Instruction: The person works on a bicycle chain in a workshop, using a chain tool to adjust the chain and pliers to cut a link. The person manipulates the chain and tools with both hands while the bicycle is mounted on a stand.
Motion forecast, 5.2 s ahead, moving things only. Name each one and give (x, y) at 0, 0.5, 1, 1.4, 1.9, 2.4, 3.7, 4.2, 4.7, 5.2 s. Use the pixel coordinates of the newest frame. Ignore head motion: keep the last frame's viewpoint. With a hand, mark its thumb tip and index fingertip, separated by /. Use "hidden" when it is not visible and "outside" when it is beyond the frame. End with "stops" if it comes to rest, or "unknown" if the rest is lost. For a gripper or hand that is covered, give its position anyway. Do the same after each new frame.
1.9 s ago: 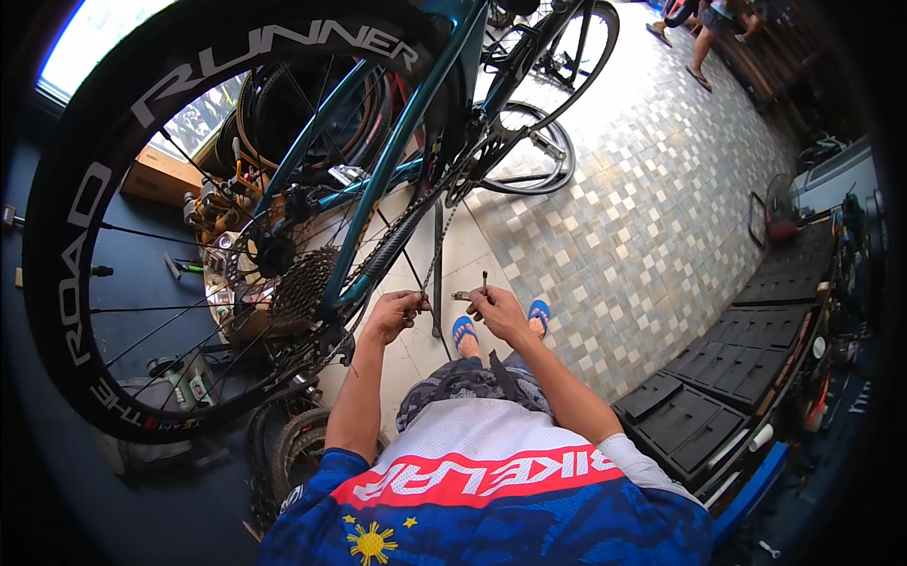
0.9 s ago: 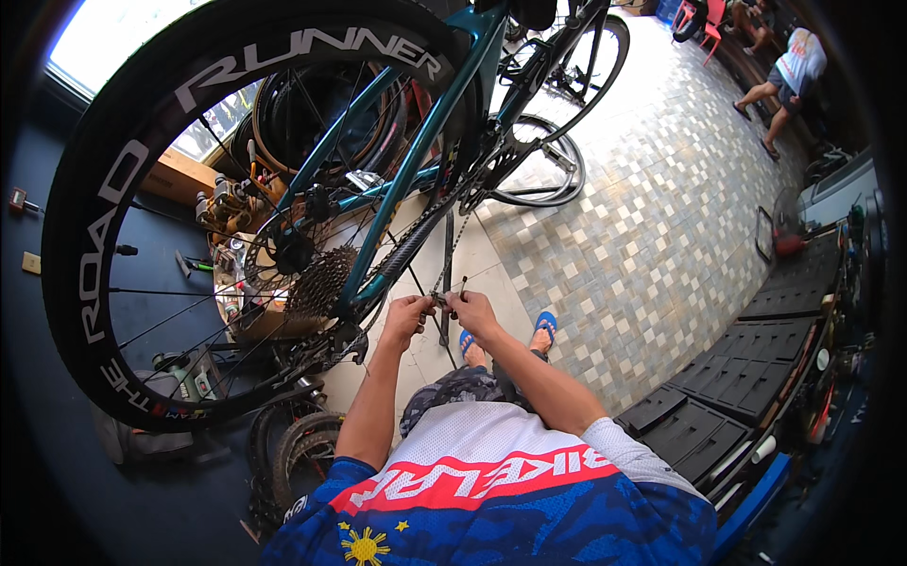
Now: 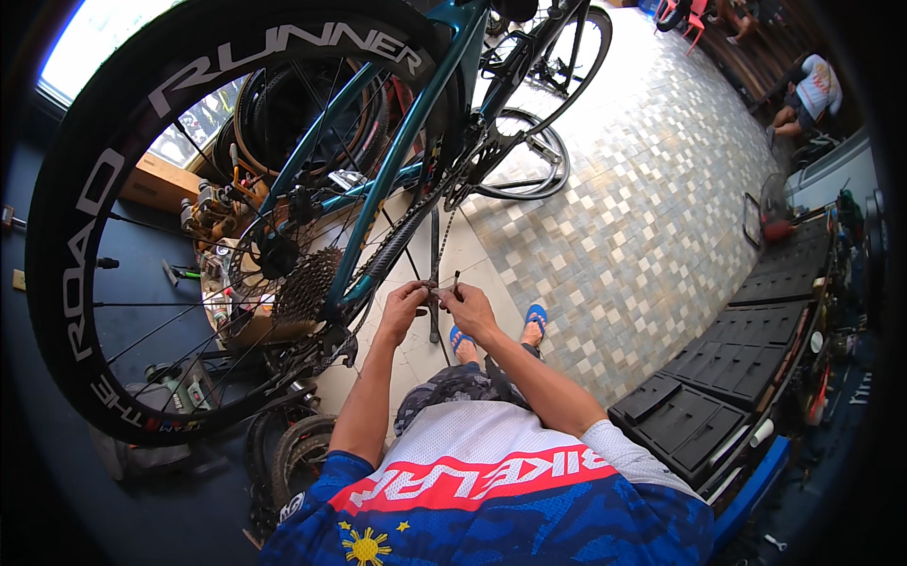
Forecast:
left hand: (424, 290)/(433, 284) (430, 287)/(435, 278) (427, 283)/(433, 275) (428, 282)/(433, 273) (429, 279)/(435, 270) (432, 280)/(436, 274) (430, 273)/(443, 295) (420, 272)/(437, 289) (423, 269)/(438, 288) (425, 263)/(435, 284)
right hand: (442, 293)/(445, 301) (467, 287)/(463, 262) (470, 303)/(446, 284) (477, 299)/(454, 283) (476, 312)/(446, 303) (455, 294)/(455, 272) (463, 278)/(456, 301) (443, 329)/(459, 283) (449, 317)/(461, 275) (453, 296)/(459, 282)

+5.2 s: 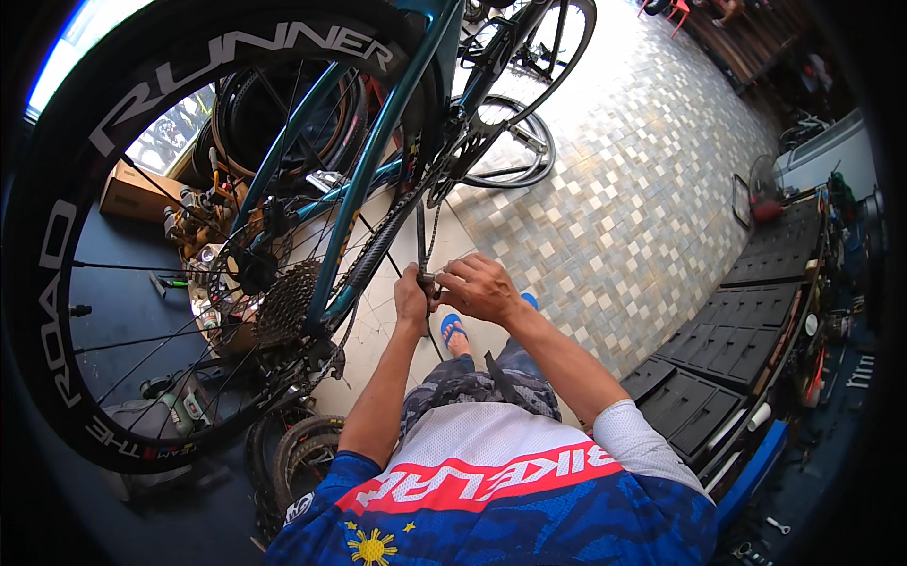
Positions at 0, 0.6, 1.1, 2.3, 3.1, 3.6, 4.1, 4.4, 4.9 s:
metal chain breaker tool: (429, 284) (438, 287) (445, 290) (449, 278) (451, 282) (442, 287) stops
left hand: (410, 262)/(422, 283) (417, 270)/(436, 297) (424, 272)/(437, 299) (425, 263)/(440, 286) (423, 264)/(445, 279) (416, 266)/(438, 289) (423, 272)/(441, 292) (430, 276)/(445, 294) (424, 275)/(438, 297)
right hand: (441, 296)/(446, 282) (445, 275)/(456, 286) (454, 268)/(458, 285) (457, 260)/(460, 272) (471, 273)/(468, 262) (446, 295)/(462, 286) (463, 288)/(462, 277) (452, 289)/(470, 290) (458, 275)/(456, 285)

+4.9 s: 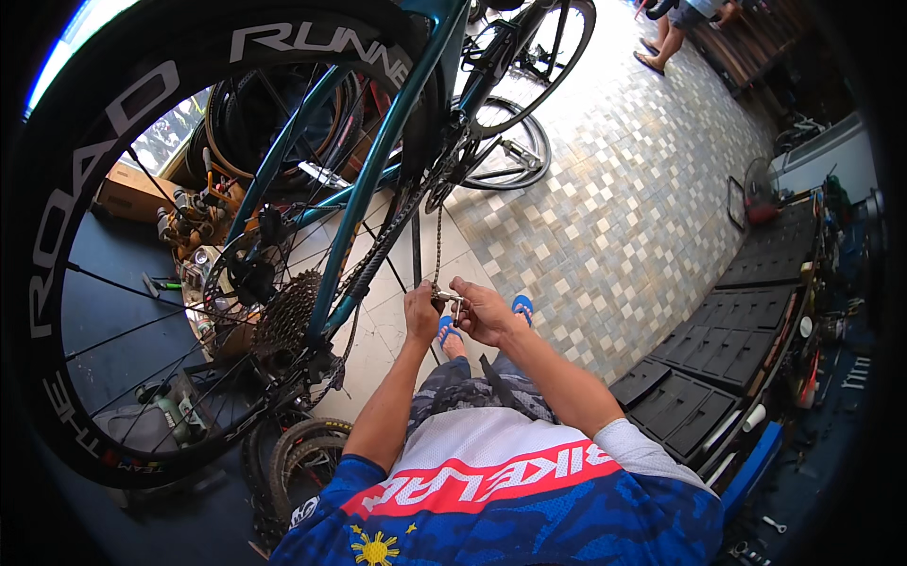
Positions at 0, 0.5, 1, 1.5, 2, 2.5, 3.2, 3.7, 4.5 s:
left hand: (422, 280)/(436, 303) (418, 280)/(434, 304) (411, 282)/(433, 301) (418, 285)/(438, 299) (415, 282)/(436, 298) (415, 280)/(436, 296) (456, 301)/(445, 308) stops
right hand: (456, 281)/(454, 290) (445, 312)/(456, 299) (450, 312)/(456, 290) (457, 288)/(445, 296) (445, 337)/(457, 295) (448, 331)/(456, 301) (460, 276)/(454, 299) (462, 318)/(458, 296) (459, 300)/(457, 304)

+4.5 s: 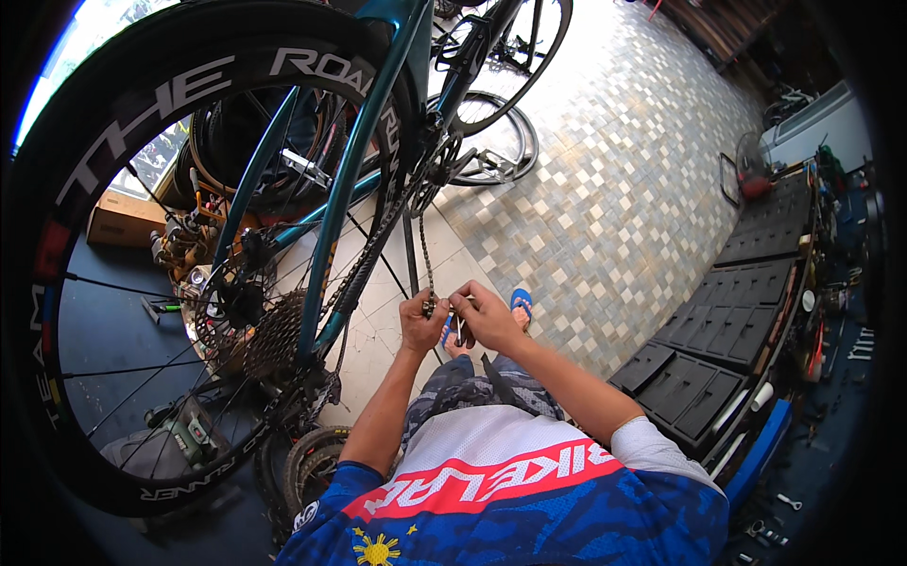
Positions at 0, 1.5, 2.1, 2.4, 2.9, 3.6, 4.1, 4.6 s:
metal chain breaker tool: (445, 307) (450, 305) (440, 298) (441, 297) (442, 298) (446, 299) (464, 288) (445, 309)
left hand: (445, 299)/(437, 311) (447, 296)/(439, 307) (422, 282)/(427, 305) (428, 285)/(428, 309) (428, 285)/(432, 307) (447, 298)/(441, 309) (448, 300)/(446, 306) (433, 317)/(428, 308)
right hand: (452, 303)/(451, 307) (454, 282)/(450, 299) (469, 318)/(449, 303) (470, 313)/(448, 298) (473, 317)/(450, 292) (478, 317)/(455, 302) (459, 293)/(452, 286) (441, 307)/(438, 298)

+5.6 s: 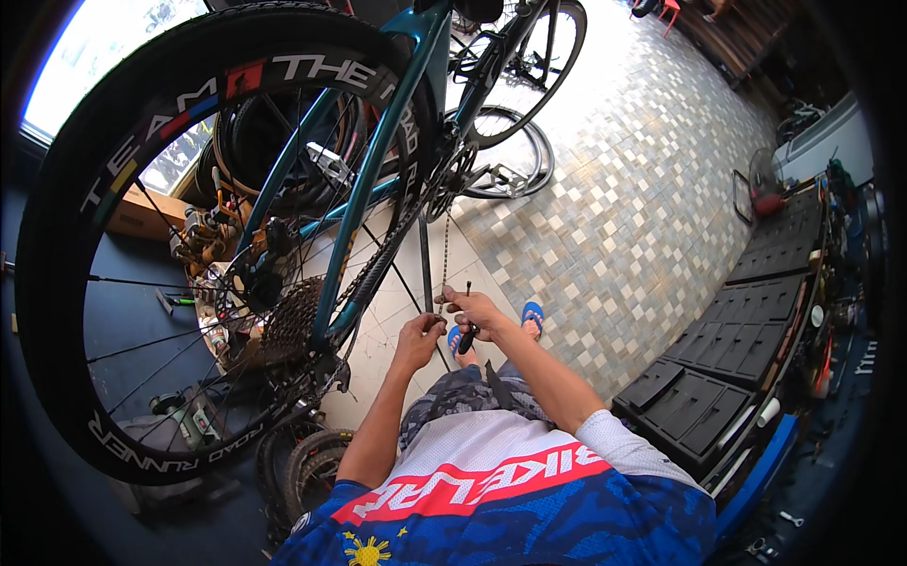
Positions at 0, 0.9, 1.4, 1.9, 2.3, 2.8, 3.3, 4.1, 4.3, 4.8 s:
metal chain breaker tool: (468, 325) (485, 321) (572, 367) (650, 541) outside hidden hidden hidden hidden hidden
bicycle chain: (445, 255) (459, 244) hidden hidden hidden hidden (382, 252) (382, 252) (384, 248) (388, 279)
left hand: (441, 322)/(441, 323) (439, 333)/(442, 329) (566, 372)/(571, 355) (621, 473)/(627, 466) (603, 471)/(605, 466) (588, 437)/(588, 432) (474, 407)/(469, 402) (319, 400)/(304, 399) (318, 405)/(309, 404) (357, 411)/(347, 409)
right hand: (448, 288)/(443, 302) (457, 294)/(454, 292) (568, 367)/(570, 361) (654, 538)/(655, 539) outside outside (620, 401)/(622, 383) (473, 241)/(480, 215) (462, 216)/(472, 197) (444, 266)/(440, 265)

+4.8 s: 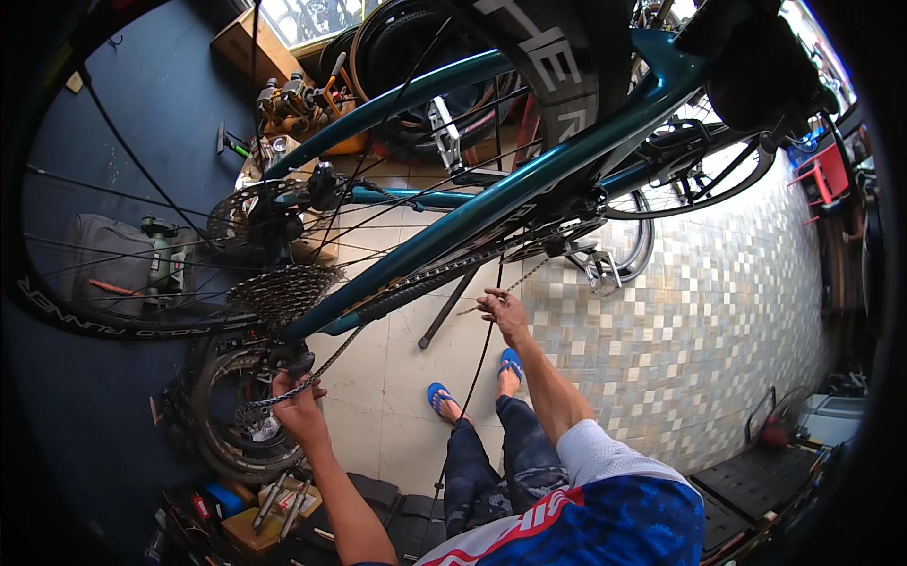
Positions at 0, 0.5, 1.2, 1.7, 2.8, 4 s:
bicycle chain: (425, 277) (420, 281) (427, 268) (425, 272) (427, 260) (411, 301)
left hand: (306, 377)/(299, 368) (294, 363)/(279, 351) (274, 348)/(269, 335) (291, 350)/(279, 341) (284, 358)/(280, 351) (370, 319)/(371, 312)
right hand: (486, 297)/(483, 293) (455, 312)/(453, 313) (444, 293)/(448, 299) (420, 280)/(415, 287) (411, 286)/(414, 295) (395, 312)/(396, 312)

